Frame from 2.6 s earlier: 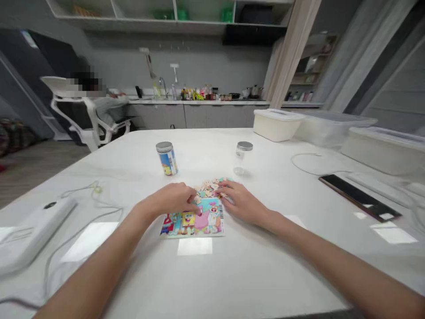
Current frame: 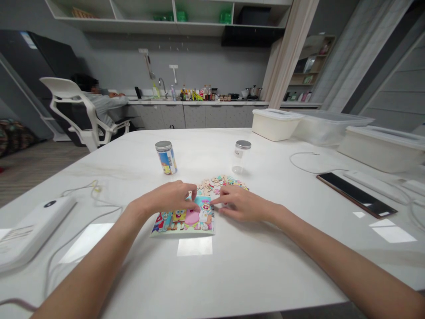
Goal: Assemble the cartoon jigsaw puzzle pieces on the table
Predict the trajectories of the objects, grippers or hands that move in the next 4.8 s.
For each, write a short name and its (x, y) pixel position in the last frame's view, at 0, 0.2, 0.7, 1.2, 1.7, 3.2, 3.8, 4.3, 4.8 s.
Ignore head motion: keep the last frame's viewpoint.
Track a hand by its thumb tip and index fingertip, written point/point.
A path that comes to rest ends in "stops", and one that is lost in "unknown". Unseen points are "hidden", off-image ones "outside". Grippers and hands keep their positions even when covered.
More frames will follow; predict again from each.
cartoon puzzle reference picture: (184, 218) (180, 223) (172, 228) (168, 231) (184, 231) (174, 210) (168, 198) (166, 197) (171, 193)
pile of jigsaw pieces: (219, 185) (219, 185) (219, 185) (219, 185) (219, 185) (212, 188) (219, 195) (218, 195) (224, 200)
left hand: (197, 207)/(193, 201) (196, 214)/(193, 201) (183, 212)/(177, 204) (177, 213)/(175, 209) (213, 191)/(214, 197) (180, 199)/(184, 195) (197, 203)/(209, 195) (197, 199)/(200, 195) (206, 195)/(207, 189)
right hand: (222, 209)/(211, 207) (219, 219)/(207, 221) (233, 186)/(224, 182) (230, 187)/(225, 184) (215, 189)/(210, 193) (225, 184)/(220, 174) (229, 196)/(220, 188) (216, 204)/(206, 197) (231, 194)/(222, 184)

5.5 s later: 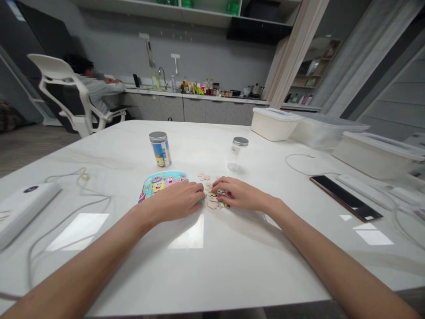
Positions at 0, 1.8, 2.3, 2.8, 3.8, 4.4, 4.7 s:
left hand: (200, 204)/(201, 203) (205, 203)/(204, 211) (204, 207)/(204, 213) (204, 208)/(207, 212) (209, 205)/(218, 213) (210, 208)/(214, 209) (212, 205)/(216, 210)
right hand: (221, 198)/(212, 196) (232, 198)/(226, 202) (221, 200)/(219, 201) (226, 197)/(212, 201) (222, 198)/(215, 198) (220, 210)/(218, 209) (218, 213)/(218, 210)

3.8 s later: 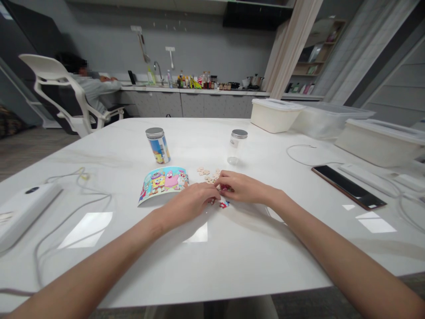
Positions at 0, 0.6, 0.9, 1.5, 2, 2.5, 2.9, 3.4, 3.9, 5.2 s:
beige patterned jigsaw piece: hidden hidden hidden (215, 205) (226, 190) (241, 205) stops
left hand: (209, 199)/(218, 207) (210, 202)/(213, 203) (211, 199)/(216, 203) (202, 191)/(200, 197) (205, 214)/(199, 216) (215, 215)/(210, 217) (210, 204)/(204, 209) (211, 199)/(205, 200) (212, 195)/(203, 202) (209, 198)/(207, 200)
right hand: (222, 191)/(215, 192) (220, 204)/(218, 203) (218, 206)/(218, 203) (220, 207)/(218, 205) (229, 191)/(226, 194) (241, 203)/(242, 199) (240, 179)/(241, 181) (251, 196)/(249, 192) stops

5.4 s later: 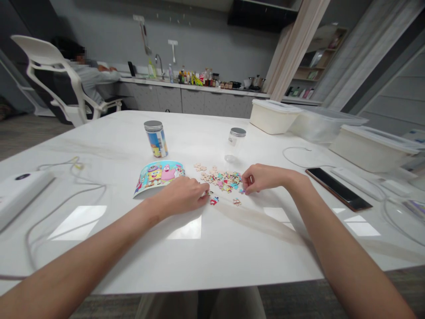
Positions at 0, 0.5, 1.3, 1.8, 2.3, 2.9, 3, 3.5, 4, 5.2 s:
pile of jigsaw pieces: (222, 179) (222, 179) (218, 180) (216, 180) (209, 171) stops
left hand: (205, 194)/(201, 195) (205, 196)/(201, 197) (199, 186)/(193, 187) (200, 186)/(194, 188) (190, 175)/(180, 178) (185, 173)/(174, 177) (188, 174)/(178, 179) (192, 189)/(188, 189) (187, 192)/(187, 190) (188, 191)/(191, 187)
right hand: (248, 193)/(250, 192) (247, 191)/(249, 190) (228, 180)/(211, 175) (234, 184)/(213, 178) (222, 186)/(206, 185) (219, 184)/(207, 187) stops

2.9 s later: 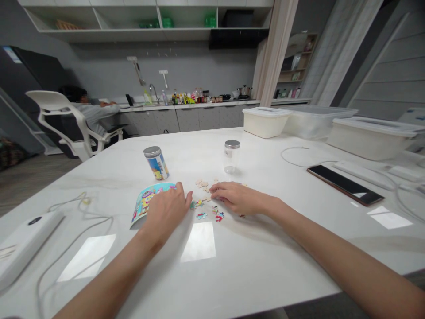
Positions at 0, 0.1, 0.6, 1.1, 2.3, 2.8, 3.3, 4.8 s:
turquoise jigsaw piece: (193, 206) (193, 206) (193, 207) (193, 208) (195, 207) (194, 208) (195, 209) (197, 215)
left hand: (188, 193)/(177, 197) (190, 193)/(181, 200) (197, 207)/(192, 207) (192, 212)/(192, 208) (193, 210)/(195, 205) (190, 210)/(195, 205) (192, 209)/(193, 207) (194, 219)/(195, 214)

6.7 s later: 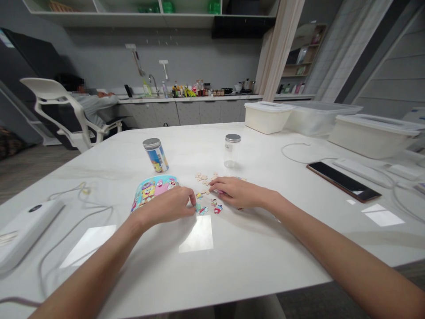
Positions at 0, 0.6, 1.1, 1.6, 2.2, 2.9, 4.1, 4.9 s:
turquoise jigsaw piece: (198, 207) (197, 205) (195, 196) (193, 191) (191, 189) hidden hidden hidden
left hand: (192, 209)/(192, 208) (196, 208)/(195, 205) (195, 197)/(191, 200) (191, 190)/(195, 194) (187, 186)/(190, 188) (191, 198)/(189, 205) (191, 198)/(191, 205) (188, 200)/(194, 205)
right hand: (219, 194)/(209, 194) (220, 194)/(209, 194) (220, 194)/(209, 195) (220, 192)/(214, 196) (218, 195)/(208, 202) (218, 197)/(209, 203) (219, 199)/(211, 207) (220, 196)/(210, 203)

